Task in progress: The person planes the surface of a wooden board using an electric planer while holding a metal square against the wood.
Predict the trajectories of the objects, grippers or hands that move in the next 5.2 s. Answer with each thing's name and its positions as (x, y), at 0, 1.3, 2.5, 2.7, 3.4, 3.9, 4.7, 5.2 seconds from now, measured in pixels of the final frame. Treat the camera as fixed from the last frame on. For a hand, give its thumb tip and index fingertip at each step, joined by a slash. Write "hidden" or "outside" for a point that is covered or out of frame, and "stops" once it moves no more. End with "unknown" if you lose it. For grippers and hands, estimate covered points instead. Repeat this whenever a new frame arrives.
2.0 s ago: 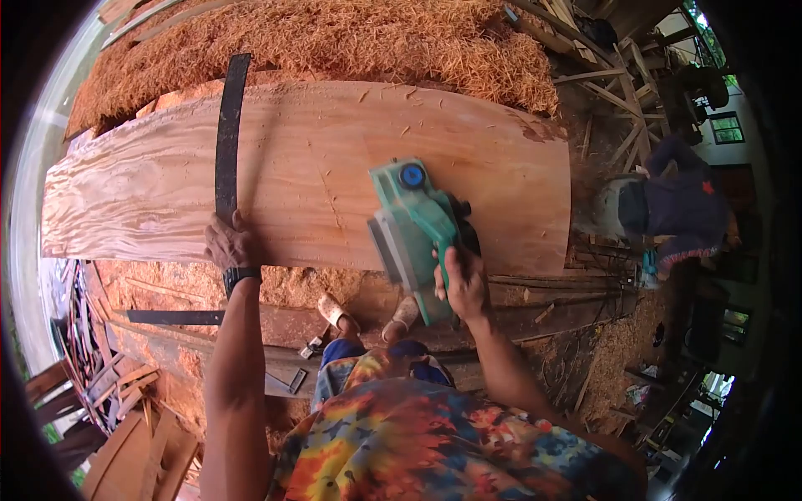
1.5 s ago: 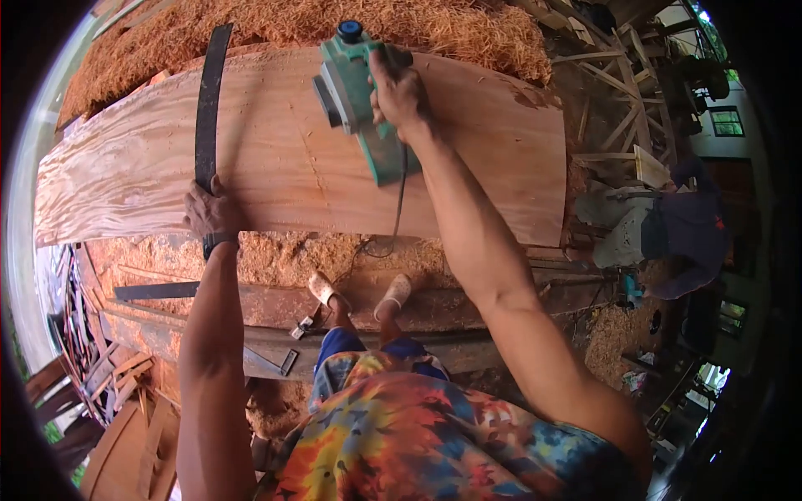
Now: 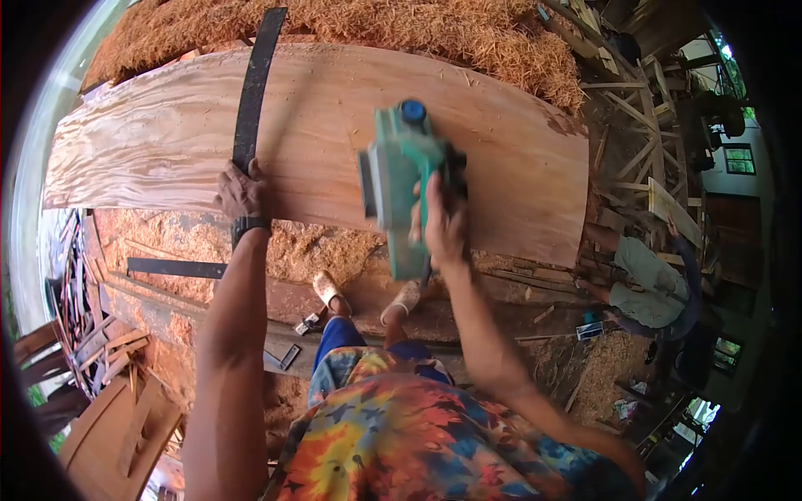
green electric planer: (410, 184) (312, 199) (311, 112) (332, 177) (345, 170) (331, 110) (384, 173) (362, 80)
large black metal square: (243, 155) (171, 145) stops
left hand: (254, 160)/(230, 165) (182, 148)/(163, 152) stops
right hand: (436, 175)/(416, 194) (333, 197)/(327, 219) (317, 73)/(321, 102) (352, 165)/(345, 189) (370, 171)/(359, 195) (345, 68)/(346, 99) (418, 172)/(401, 190) (388, 34)/(380, 64)

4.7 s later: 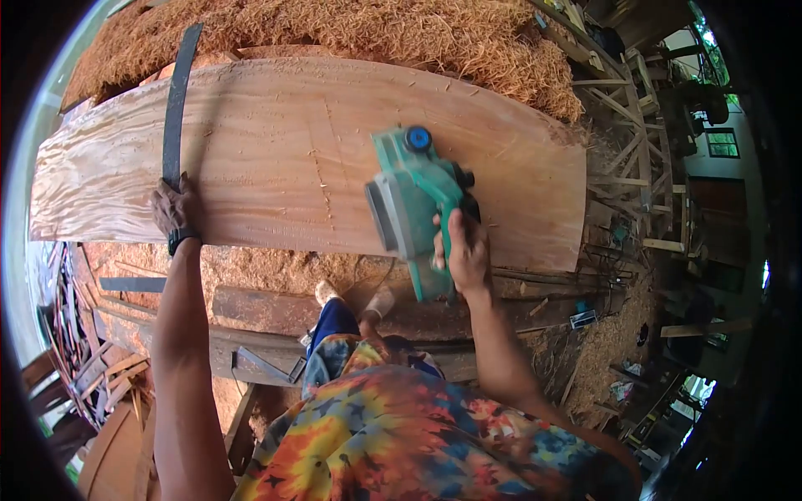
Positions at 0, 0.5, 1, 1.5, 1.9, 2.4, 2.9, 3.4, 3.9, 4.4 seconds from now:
green electric planer: (421, 208) (391, 107) (452, 268) (428, 152) (443, 119) (554, 208) (579, 219) (585, 222) (580, 218) (576, 218)
large black metal square: (170, 174) (171, 173) (170, 173) (171, 174) (168, 174) (232, 193) (400, 174) (407, 170) (405, 173) (348, 177)
left hand: (182, 173)/(164, 183) (182, 172)/(162, 182) (182, 173)/(161, 182) (181, 175)/(159, 181) (175, 180)/(160, 185) (249, 197)/(223, 204) (402, 192)/(388, 190) (414, 183)/(394, 183) (415, 182)/(391, 180) (354, 190)/(331, 188)
right hand: (457, 210)/(436, 222) (422, 62)/(407, 91) (491, 296)/(466, 294) (466, 137)/(444, 155) (487, 91)/(466, 110) (587, 200)/(576, 193) (591, 215)/(593, 188) stops

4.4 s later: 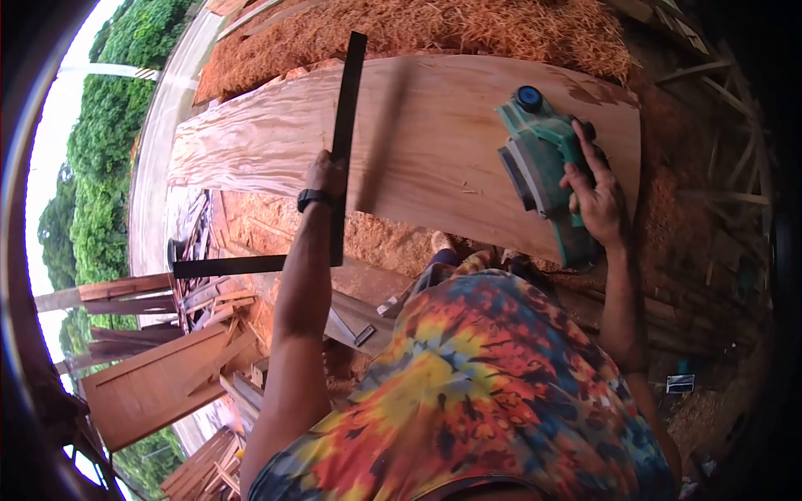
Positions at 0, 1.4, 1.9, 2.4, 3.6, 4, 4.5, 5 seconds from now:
green electric planer: (548, 170) (528, 158) (545, 163) (583, 176) (612, 190) (614, 195) stops
large black metal square: (341, 149) (266, 147) (268, 145) (219, 152) (224, 146) (224, 146) (207, 147) (205, 151)
left hand: (342, 158)/(330, 157) (264, 155)/(261, 152) (262, 159)/(263, 156) (217, 159)/(217, 157) (224, 149)/(224, 146) (223, 151)/(222, 150) (207, 148)/(205, 150) (204, 153)/(204, 152)
right hand: (570, 166)/(573, 127) (568, 161)/(579, 133) (584, 165)/(581, 165) (623, 151)/(633, 147) (650, 164)/(657, 158) (659, 178)/(661, 167) (658, 175)/(661, 167) (654, 167)/(661, 178)

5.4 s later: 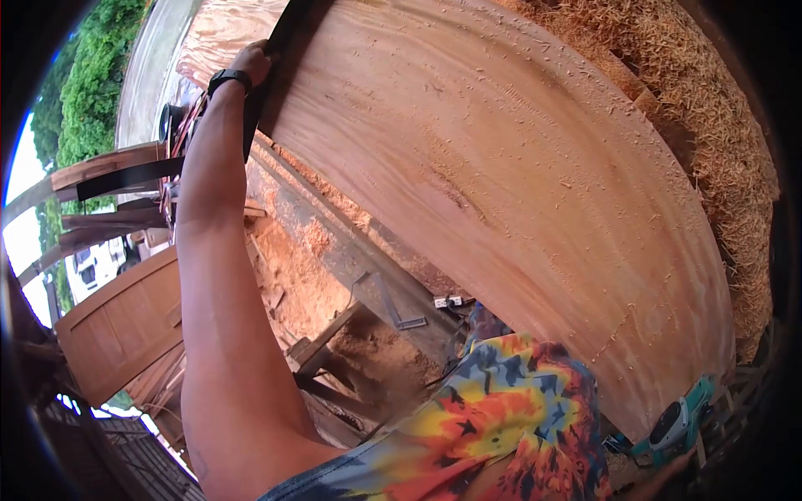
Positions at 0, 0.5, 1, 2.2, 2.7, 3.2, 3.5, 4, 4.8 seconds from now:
green electric planer: (677, 423) (676, 423) (679, 421) (658, 432) (644, 441) (586, 448) (592, 438) (703, 321) (609, 425)
large black metal square: (272, 53) (276, 50) (282, 45) (367, 98) (375, 86) (387, 127) (387, 144) (387, 152) (383, 147)
left hand: (276, 54)/(274, 44) (276, 54)/(275, 45) (283, 53)/(272, 51) (386, 101)/(365, 103) (390, 91)/(382, 88) (415, 142)/(400, 137) (424, 165)/(412, 160) (434, 180)/(392, 159) (424, 164)/(388, 148)
right hand: (697, 443)/(690, 441) (695, 443)/(691, 443) (693, 434)/(696, 431) (677, 461)/(670, 445) (667, 467)/(663, 449) (601, 474)/(594, 451) (608, 459)/(598, 439) (748, 314)/(722, 308) (623, 444)/(608, 434)

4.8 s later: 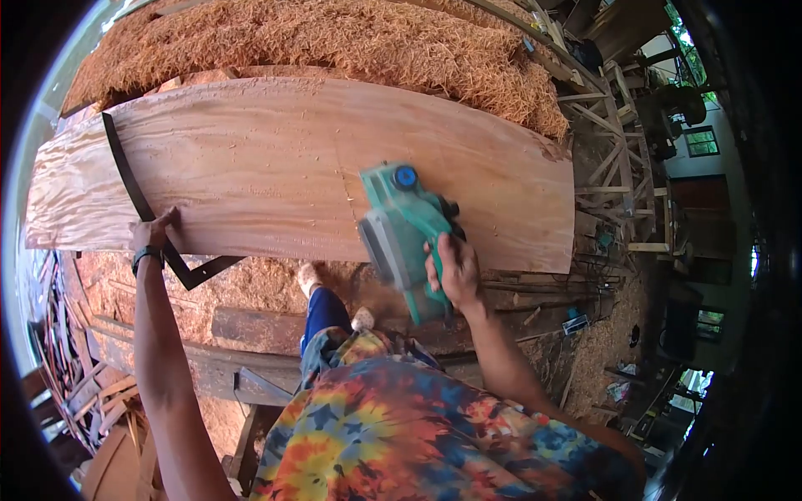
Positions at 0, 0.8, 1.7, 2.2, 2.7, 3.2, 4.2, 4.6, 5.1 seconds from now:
green electric planer: (409, 238) (373, 209) (297, 112) (348, 241) (318, 176) (292, 113) (323, 116) (341, 157) (383, 258)
right hand: (442, 233)/(429, 249) (400, 173)/(386, 197) (300, 56)/(301, 85) (368, 239)/(362, 256) (333, 153)/(328, 179) (289, 70)/(293, 100) (335, 69)/(334, 98) (352, 115)/(350, 141) (410, 278)/(400, 282)

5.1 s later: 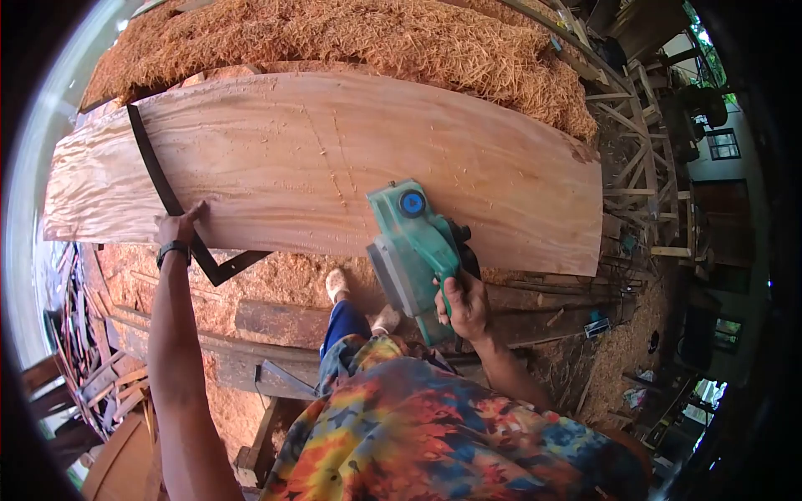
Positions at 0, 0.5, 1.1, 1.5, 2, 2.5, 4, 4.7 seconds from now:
green electric planer: (420, 257) (372, 115) (450, 256) (455, 241) (424, 103) (377, 270) (345, 255) (267, 111)
right hand: (448, 277)/(436, 281) (385, 69)/(381, 96) (487, 257)/(466, 267) (495, 252)/(473, 259) (458, 60)/(439, 85) (408, 280)/(394, 284) (368, 266)/(363, 269) (260, 64)/(267, 92)

